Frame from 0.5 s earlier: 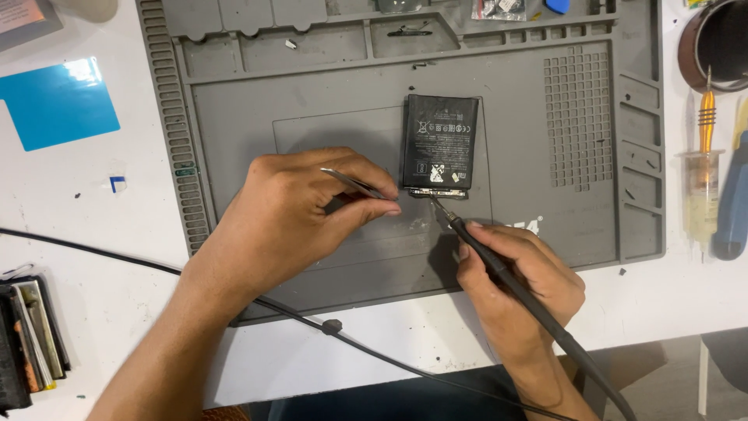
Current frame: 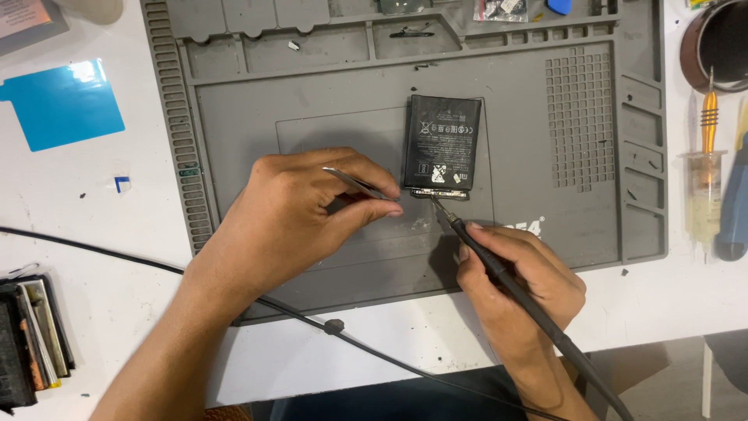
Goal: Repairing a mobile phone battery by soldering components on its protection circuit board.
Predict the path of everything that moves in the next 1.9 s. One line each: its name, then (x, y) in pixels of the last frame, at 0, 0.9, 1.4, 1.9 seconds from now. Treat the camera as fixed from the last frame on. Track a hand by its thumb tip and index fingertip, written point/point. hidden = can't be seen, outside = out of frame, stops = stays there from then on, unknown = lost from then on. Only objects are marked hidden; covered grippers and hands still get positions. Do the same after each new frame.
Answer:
black soldering iron: (527, 299) (544, 304) (548, 306) (556, 305)
left hand: (399, 209)/(375, 219) (399, 206)/(375, 217) (400, 209)/(371, 221) (400, 210)/(344, 233)
right hand: (464, 242)/(472, 230) (481, 243)/(488, 231) (486, 245)/(496, 232) (494, 243)/(509, 231)

